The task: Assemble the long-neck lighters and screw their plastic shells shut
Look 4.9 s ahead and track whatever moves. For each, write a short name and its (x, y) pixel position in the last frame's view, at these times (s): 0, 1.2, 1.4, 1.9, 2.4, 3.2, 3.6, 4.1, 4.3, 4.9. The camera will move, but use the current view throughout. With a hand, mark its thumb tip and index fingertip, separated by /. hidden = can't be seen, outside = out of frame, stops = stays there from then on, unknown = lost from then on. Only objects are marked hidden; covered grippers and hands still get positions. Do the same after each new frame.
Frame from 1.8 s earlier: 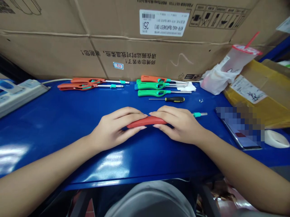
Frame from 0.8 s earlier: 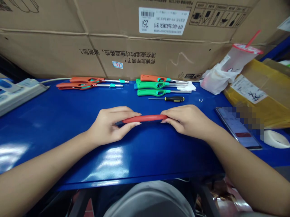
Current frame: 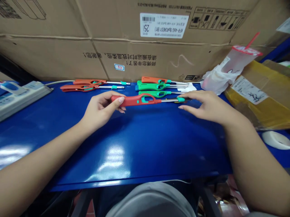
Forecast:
red long-neck lighter: (143, 99) (147, 114) (146, 116) (146, 115) (154, 107) (157, 115) (156, 117) (156, 123) stops
left hand: (130, 99)/(127, 101) (141, 114)/(139, 116) (141, 116)/(139, 116) (142, 115)/(140, 115) (139, 109)/(139, 105) (140, 118)/(141, 108) (138, 110)/(141, 107) (145, 128)/(148, 117) (144, 127)/(148, 116) (143, 126)/(146, 119)
right hand: (180, 107)/(177, 100) (166, 118)/(160, 116) (166, 118)/(160, 118) (162, 119)/(159, 118) (167, 110)/(164, 107) (166, 117)/(162, 111) (160, 126)/(157, 118) (160, 120)/(160, 124) (160, 116)/(160, 118) (175, 103)/(174, 100)

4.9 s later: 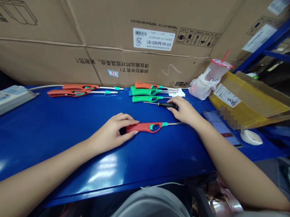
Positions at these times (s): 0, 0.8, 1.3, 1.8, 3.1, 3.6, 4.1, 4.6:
black and yellow screwdriver: (165, 105) (200, 86) (205, 83) hidden (191, 87) (197, 86) (195, 86) (195, 88)
left hand: (137, 131)/(140, 123) (137, 131)/(139, 123) (135, 132)/(137, 126) (135, 132)/(138, 126) (136, 132)/(138, 127) (135, 132)/(138, 126) (149, 112)/(150, 107) (154, 99)/(153, 99)
right hand: (167, 108)/(166, 104) (194, 84)/(200, 85) (201, 79)/(207, 82) unknown

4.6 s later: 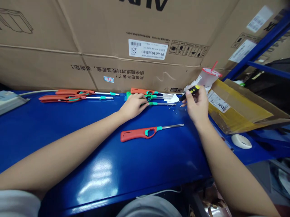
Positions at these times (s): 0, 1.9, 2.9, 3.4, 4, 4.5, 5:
black and yellow screwdriver: (187, 95) (200, 94) (163, 105) (159, 108) (159, 110) (158, 111) (156, 111)
green long-neck lighter: (149, 104) (143, 105) stops
left hand: (149, 104)/(148, 105) (179, 104)/(179, 106) (127, 121)/(122, 119) (124, 120)/(121, 116) (125, 121)/(121, 117) (126, 121)/(121, 118) (125, 119)/(122, 116)
right hand: (184, 91)/(189, 91) (203, 86)/(201, 90) (160, 99)/(166, 99) (159, 102)/(162, 103) (158, 105)/(161, 105) (157, 106)/(160, 106) (155, 104)/(159, 107)

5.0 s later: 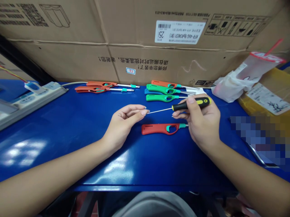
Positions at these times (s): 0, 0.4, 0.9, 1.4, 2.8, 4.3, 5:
red long-neck lighter: (166, 128) (166, 129) (181, 140) (176, 142) (173, 142) (181, 140) (181, 141)
black and yellow screwdriver: (186, 105) (206, 95) (201, 102) (187, 123) (183, 125) (203, 112) (197, 115)
small metal screw: (148, 113) (157, 109) (166, 139) (159, 143) (160, 144) (164, 139) (162, 142)
left hand: (149, 111)/(146, 108) (149, 135)/(152, 125) (165, 155)/(165, 140) (165, 153)/(164, 140) (165, 153)/(164, 141) (161, 144)/(165, 142) (158, 145)/(162, 143)
right hand: (187, 96)/(190, 101) (208, 81)/(206, 90) (193, 100)/(197, 89) (174, 133)/(176, 112) (170, 138)/(173, 117) (190, 113)/(201, 105) (185, 117)/(193, 110)

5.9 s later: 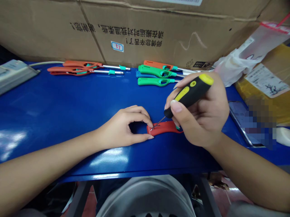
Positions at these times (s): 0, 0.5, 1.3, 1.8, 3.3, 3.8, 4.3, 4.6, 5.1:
black and yellow screwdriver: (184, 98) (185, 99) (199, 92) (199, 91) (185, 99) (180, 103) (173, 104) (176, 105) (171, 101)
small metal screw: (152, 129) (151, 129) (152, 126) (151, 126) (148, 131) (147, 131) stops
left hand: (153, 136)/(153, 130) (153, 135)/(153, 131) (153, 128)/(155, 128) (152, 128)/(152, 127) (154, 140)/(157, 125) stops
right hand: (165, 114)/(178, 92) (170, 107)/(178, 93) (184, 96)/(199, 80) (186, 96)/(199, 80) (163, 110)/(183, 94) (156, 122)/(177, 97) (158, 124)/(177, 74) (154, 127)/(185, 80) (164, 120)/(172, 72)

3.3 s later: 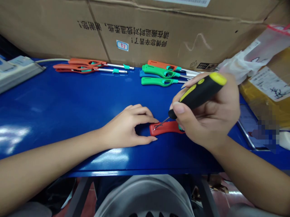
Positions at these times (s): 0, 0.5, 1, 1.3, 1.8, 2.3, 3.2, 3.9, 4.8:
black and yellow screwdriver: (193, 98) (187, 102) (180, 103) (184, 104) (179, 100) (185, 103) (175, 105) (172, 104) (170, 107)
right hand: (169, 109)/(190, 94) (161, 121)/(184, 96) (163, 122)/(189, 73) (159, 125)/(195, 79) (169, 119)/(182, 71) (174, 116)/(190, 68) unknown

